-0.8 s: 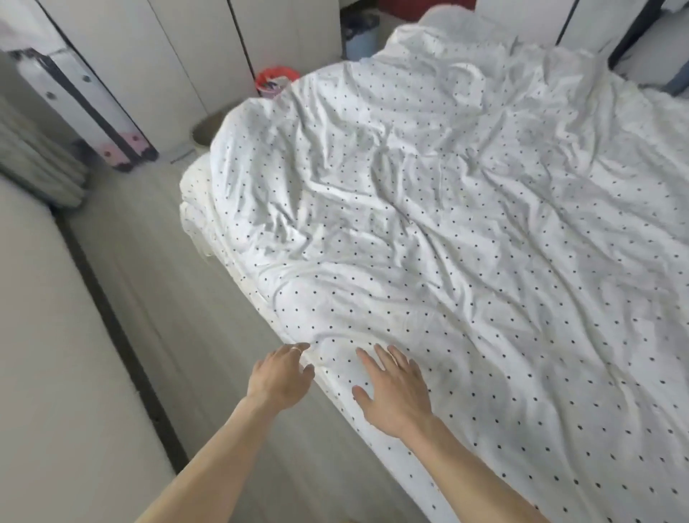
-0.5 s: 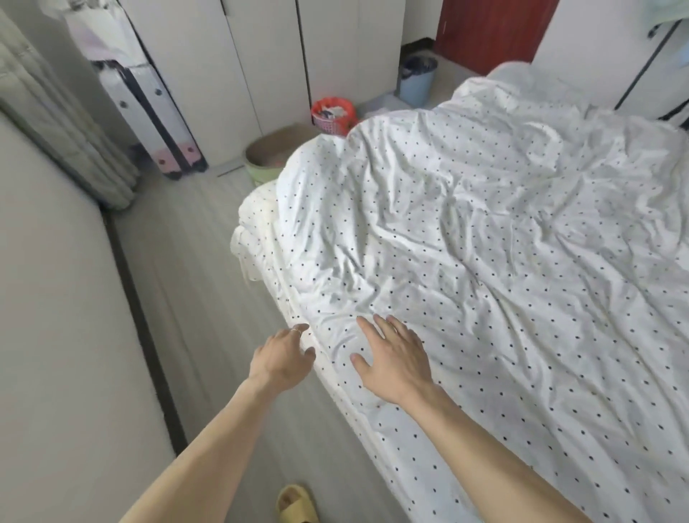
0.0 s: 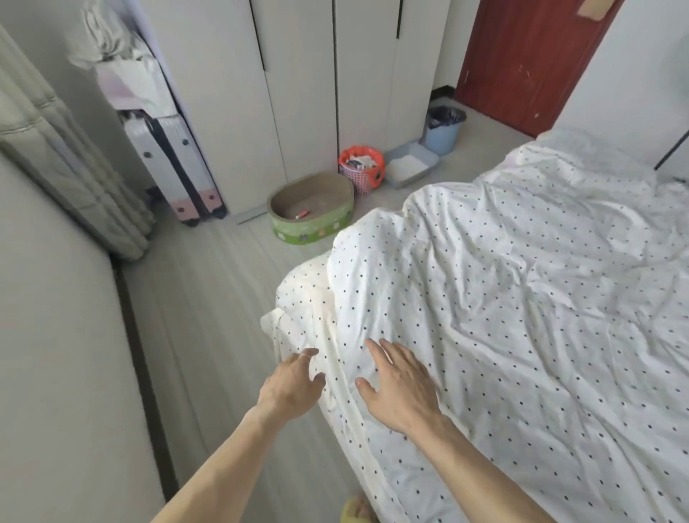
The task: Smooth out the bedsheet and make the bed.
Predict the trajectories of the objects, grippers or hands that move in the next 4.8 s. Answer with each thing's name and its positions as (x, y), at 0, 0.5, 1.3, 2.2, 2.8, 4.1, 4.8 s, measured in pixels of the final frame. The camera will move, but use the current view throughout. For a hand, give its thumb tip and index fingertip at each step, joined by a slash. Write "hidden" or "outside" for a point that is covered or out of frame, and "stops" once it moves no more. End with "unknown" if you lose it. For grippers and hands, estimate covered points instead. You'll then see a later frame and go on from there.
white polka-dot duvet: (517, 324) (465, 242) (447, 223) (370, 192) (583, 368) (583, 368) (544, 189)
left hand: (318, 370)/(312, 347) (317, 270)/(311, 262) (357, 204)/(362, 225) (273, 174)/(281, 178) (317, 246)/(321, 239) (489, 167)/(483, 165) (487, 175)/(482, 172)
right hand: (360, 373)/(370, 334) (330, 288)/(357, 263) (388, 250)/(383, 227) (322, 180)/(327, 186) (342, 245)/(360, 243) (502, 150)/(524, 156) (528, 170)/(547, 155)

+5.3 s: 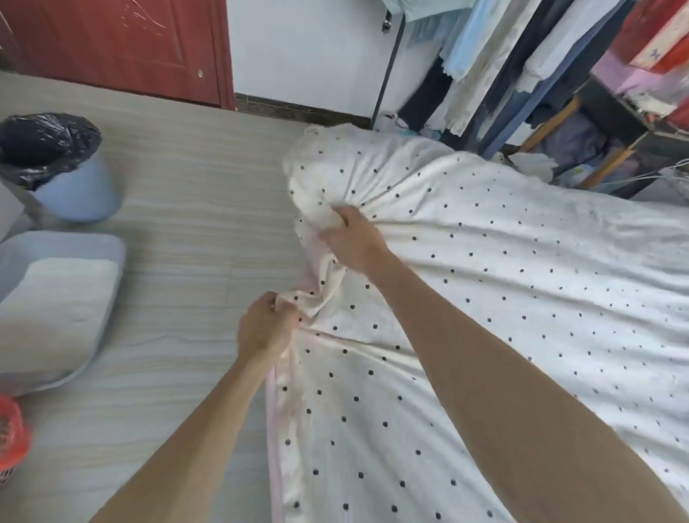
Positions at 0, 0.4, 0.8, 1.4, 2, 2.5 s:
white polka-dot duvet: (484, 324) (541, 368) outside outside outside outside
left hand: (290, 314)/(287, 316) (331, 347)/(317, 346) outside/(426, 515) unknown
right hand: (326, 228)/(330, 211) (424, 330)/(436, 296) outside unknown

